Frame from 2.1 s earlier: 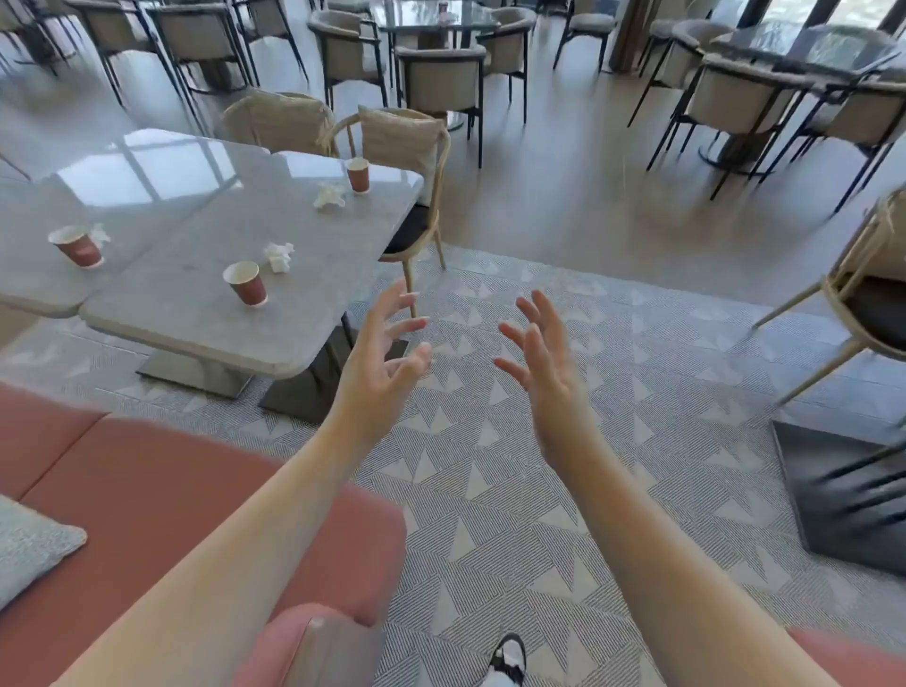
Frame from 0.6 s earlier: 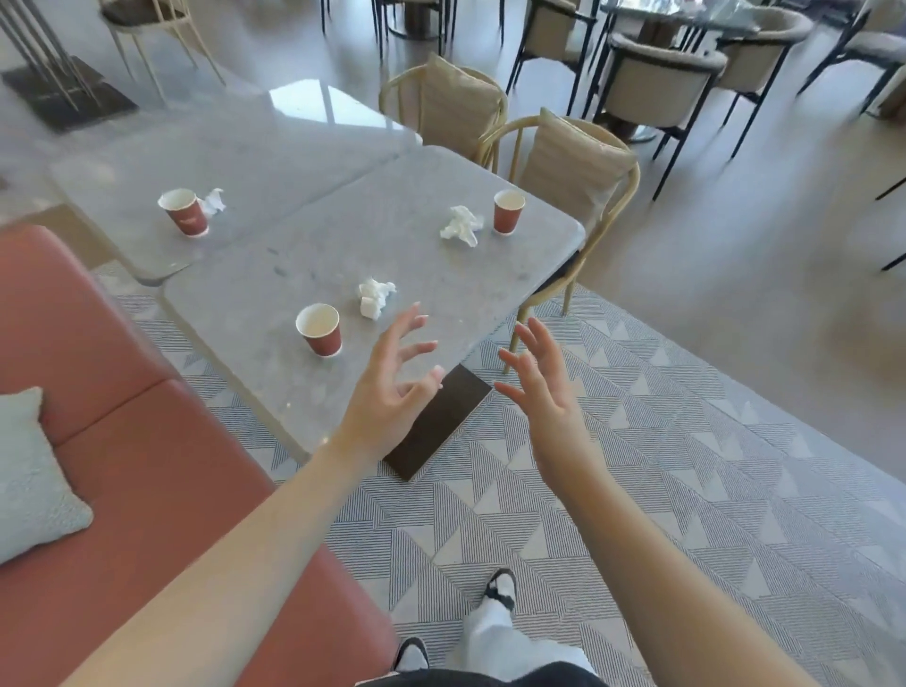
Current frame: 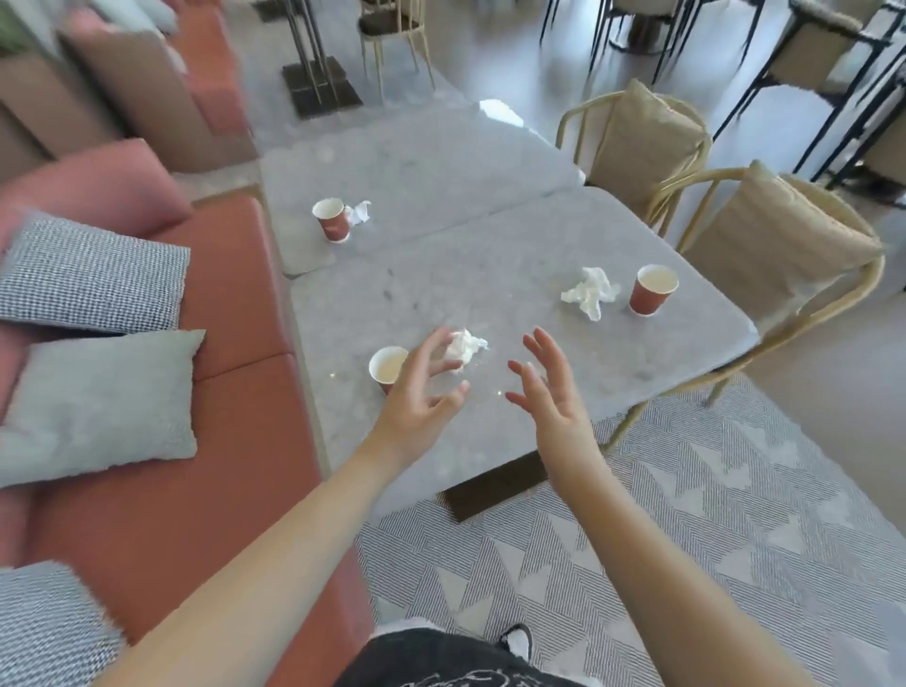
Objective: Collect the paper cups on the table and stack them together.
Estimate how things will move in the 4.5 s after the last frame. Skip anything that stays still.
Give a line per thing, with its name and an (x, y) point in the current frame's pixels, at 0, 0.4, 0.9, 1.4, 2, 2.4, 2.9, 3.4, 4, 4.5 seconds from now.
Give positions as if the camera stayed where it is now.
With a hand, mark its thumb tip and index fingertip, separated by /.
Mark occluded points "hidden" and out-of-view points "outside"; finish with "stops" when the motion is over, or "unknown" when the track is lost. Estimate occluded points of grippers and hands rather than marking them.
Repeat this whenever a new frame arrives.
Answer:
red paper cup: (331, 220) (331, 220) (331, 220) (331, 220) (332, 215) (335, 223) (378, 320) (392, 362) (389, 369) (406, 365)
red paper cup: (388, 368) (388, 368) (388, 368) (388, 368) (388, 368) (385, 372) (409, 342) (392, 316) (383, 342) (402, 340)
left hand: (468, 379)/(450, 327) (398, 332)/(379, 290) (348, 272)/(339, 248) (349, 250)/(341, 226) (336, 227)/(333, 211) (328, 227)/(327, 227) (366, 322)/(359, 324) (380, 373)/(374, 358) (392, 386)/(388, 337) (419, 375)/(415, 342)
right hand: (521, 363)/(530, 328) (462, 325)/(467, 296) (380, 308)/(397, 273) (351, 373)/(373, 322) (371, 387)/(376, 341) (381, 383)/(383, 341) (395, 353)/(419, 317) (375, 322)/(404, 293) (362, 356)/(389, 315) (388, 341)/(408, 318)

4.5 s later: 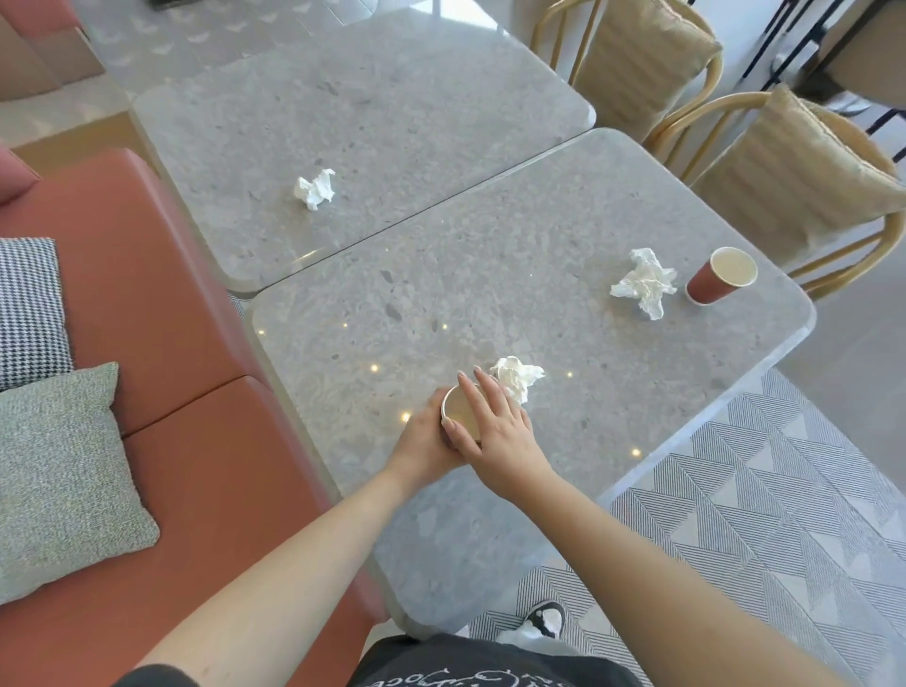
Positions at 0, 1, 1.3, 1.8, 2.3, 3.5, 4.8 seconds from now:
red paper cup: (453, 422) (766, 484) (756, 415) (731, 339) (721, 308) (752, 302) outside
red paper cup: (462, 408) (760, 463) (751, 399) (728, 330) (715, 301) (746, 300) outside
red paper cup: (721, 275) (721, 275) (721, 275) (721, 275) (716, 274) (741, 299) outside
left hand: (481, 441)/(468, 397) (786, 506)/(740, 448) (771, 438)/(741, 384) (730, 364)/(724, 322) (718, 335)/(714, 289) (774, 329)/(744, 283) outside
right hand: (447, 417)/(460, 371) (820, 446)/(825, 394) (800, 391)/(806, 350) (773, 311)/(784, 279) (723, 283)/(737, 234) (748, 301)/(744, 262) outside

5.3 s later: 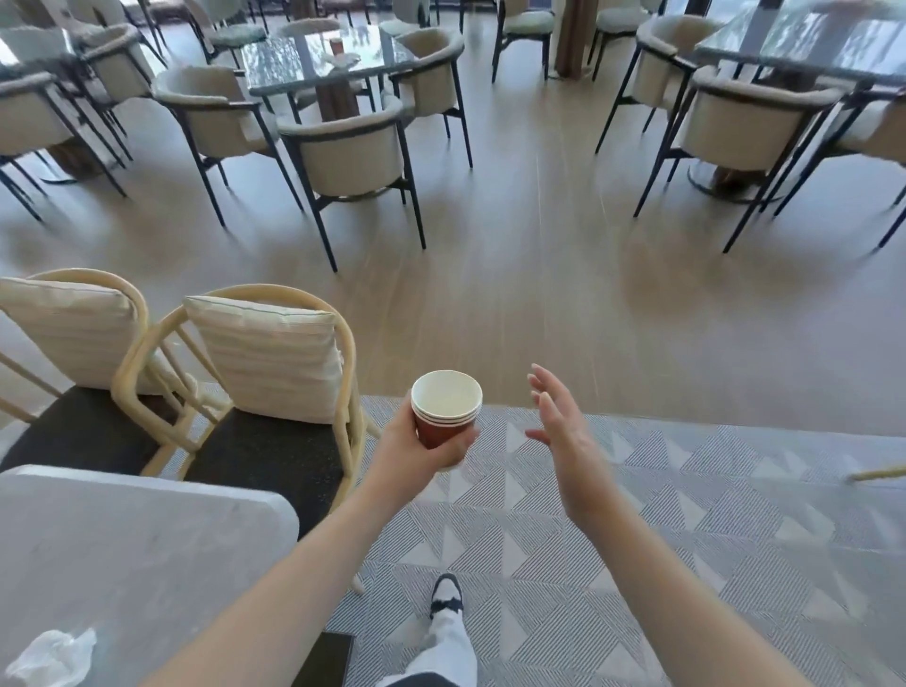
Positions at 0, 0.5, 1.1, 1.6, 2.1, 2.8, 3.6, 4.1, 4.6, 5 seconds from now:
red paper cup: (443, 424) (418, 271) (486, 193) (494, 150) (482, 107) (486, 53) (447, 42) (437, 29) (428, 25) (402, 22)
red paper cup: (444, 408) (420, 260) (487, 185) (494, 144) (483, 101) (485, 48) (446, 38) (436, 26) (426, 22) (400, 19)
red paper cup: (446, 395) (422, 255) (487, 184) (493, 145) (483, 103) (483, 48) (444, 39) (434, 26) (423, 22) (397, 20)
left hand: (475, 439)/(442, 402) (440, 274)/(421, 254) (504, 201)/(487, 180) (508, 147)/(491, 142) (493, 113)/(483, 96) (497, 49)/(483, 50) (456, 43)/(445, 36) (447, 24)/(434, 29) (437, 22)/(424, 22) (409, 17)/(397, 22)
right hand: (539, 396)/(529, 366) (487, 254)/(484, 241) (534, 167)/(533, 161) (534, 130)/(532, 128) (517, 82)/(516, 78) (524, 28)/(520, 28) (476, 14)/(474, 16) (460, 5)/(457, 6) outside outside

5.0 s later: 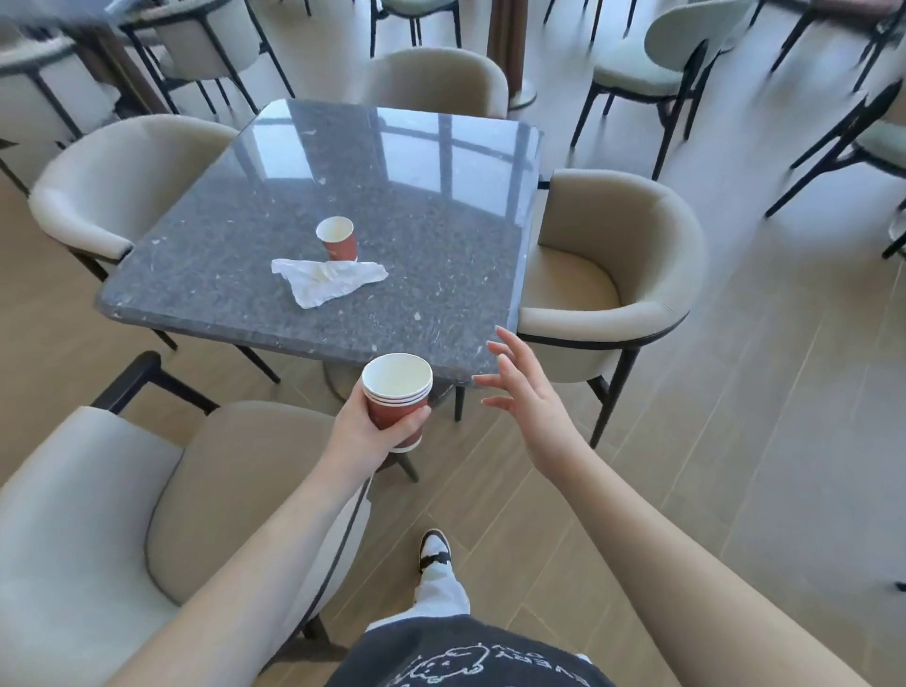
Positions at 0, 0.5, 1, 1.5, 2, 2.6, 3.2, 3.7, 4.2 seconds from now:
red paper cup: (398, 412) (345, 310) (319, 274) (317, 280) (332, 276) (335, 294) (371, 302) (517, 258) (701, 243)
red paper cup: (398, 395) (342, 296) (315, 263) (313, 271) (328, 268) (334, 287) (373, 293) (520, 248) (707, 233)
red paper cup: (398, 378) (341, 284) (311, 253) (309, 264) (324, 260) (334, 281) (374, 286) (522, 241) (711, 226)
red paper cup: (337, 238) (337, 238) (337, 238) (330, 236) (323, 196) (331, 246) (375, 279) (524, 234) (713, 219)
left hand: (426, 416)/(397, 381) (373, 312)/(341, 292) (343, 272)/(309, 258) (340, 275)/(303, 267) (353, 272)/(319, 262) (358, 284)/(333, 275) (396, 310)/(372, 279) (541, 266)/(522, 232) (723, 261)/(710, 224)
right hand: (496, 354)/(494, 328) (409, 233)/(408, 217) (351, 208)/(359, 198) (323, 248)/(320, 220) (314, 200)/(315, 175) (317, 246)/(309, 226) (363, 250)/(361, 239) (553, 210)/(551, 197) (830, 182)/(815, 177)

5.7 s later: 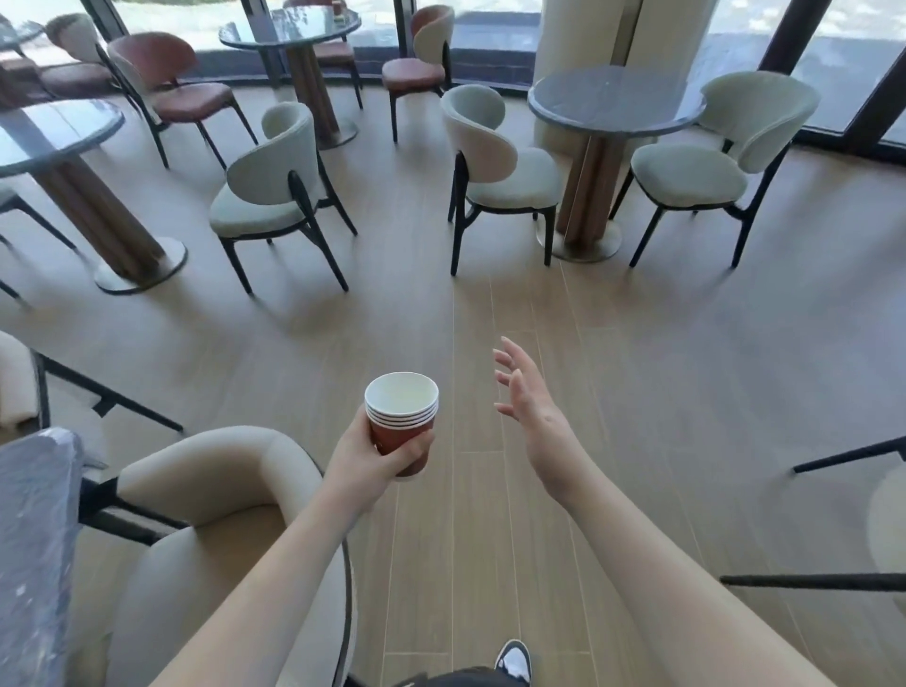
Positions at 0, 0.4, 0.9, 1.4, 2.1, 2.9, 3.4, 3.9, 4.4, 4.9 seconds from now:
red paper cup: (402, 433) (424, 381) (401, 263) (413, 171) (397, 118) (345, 80) (346, 59) (324, 48) (324, 32) (337, 8)
red paper cup: (402, 418) (424, 366) (399, 248) (411, 157) (394, 108) (343, 73) (344, 53) (322, 43) (323, 28) (336, 4)
red paper cup: (402, 407) (423, 356) (398, 242) (410, 152) (392, 105) (341, 70) (343, 50) (321, 40) (322, 26) (335, 2)
red paper cup: (402, 394) (422, 345) (396, 234) (410, 145) (391, 99) (340, 66) (342, 46) (320, 37) (322, 23) outside
left hand: (430, 440)/(405, 406) (450, 378)/(424, 358) (417, 254)/(404, 250) (424, 155)/(418, 164) (409, 107)/(395, 113) (354, 71)/(345, 78) (357, 52)/(345, 56) (332, 44)/(324, 46) (331, 29)/(324, 30) (343, 3)/(337, 9)
right hand: (511, 371)/(498, 340) (512, 321)/(496, 306) (449, 219)/(442, 216) (461, 121)/(456, 130) (439, 81)/(432, 90) (387, 49)/(386, 57) (384, 23)/(380, 31) (354, 16)/(351, 20) outside/(345, 2) outside

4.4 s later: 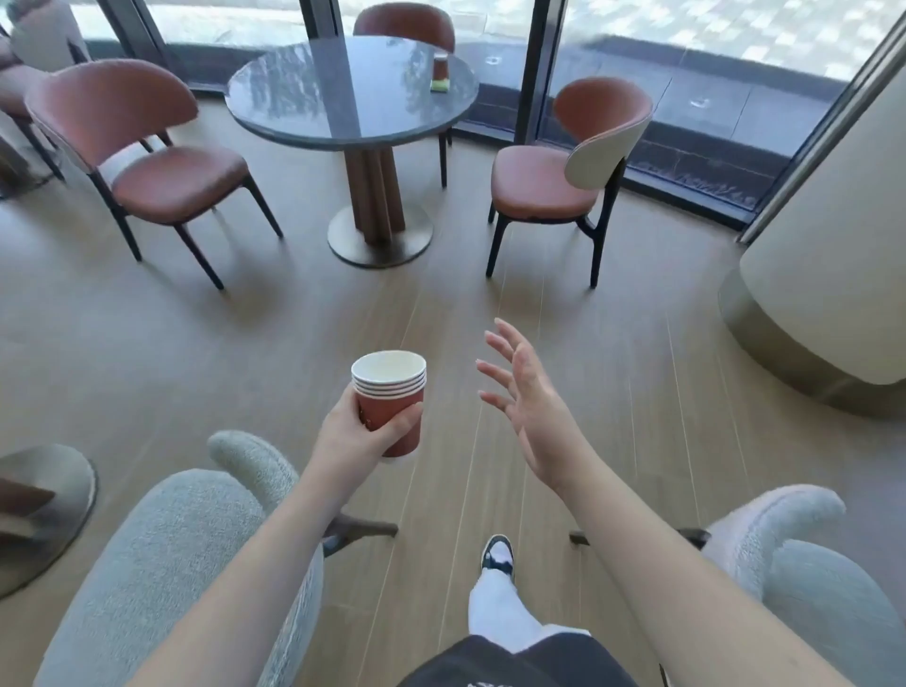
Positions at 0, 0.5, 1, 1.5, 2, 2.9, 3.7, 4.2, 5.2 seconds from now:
red paper cup: (391, 412) (451, 241) (432, 161) (413, 114) (437, 58) (404, 28) stops
red paper cup: (389, 391) (450, 226) (431, 149) (412, 103) (436, 50) (404, 23) stops
red paper cup: (389, 381) (449, 218) (430, 144) (411, 98) (435, 46) (403, 20) stops
red paper cup: (389, 368) (449, 209) (429, 137) (410, 92) (434, 41) (403, 16) stops
red paper cup: (440, 67) (440, 67) (440, 67) (440, 67) (440, 67) (440, 67) (437, 66) (420, 5) outside
left hand: (419, 411)/(394, 389) (475, 234)/(451, 229) (447, 150)/(432, 154) (425, 113)/(414, 103) (448, 49)/(435, 56) (413, 22)/(404, 26) (417, 23)/(404, 31) (421, 21)/(409, 29) (417, 21)/(403, 23)
right hand: (516, 343)/(494, 320) (553, 174)/(531, 170) (505, 102)/(495, 109) (477, 57)/(470, 66) (482, 19)/(476, 16) (436, 14)/(437, 9) (434, 71)/(436, 69) (427, 8)/(416, 22) (407, 12)/(397, 18)

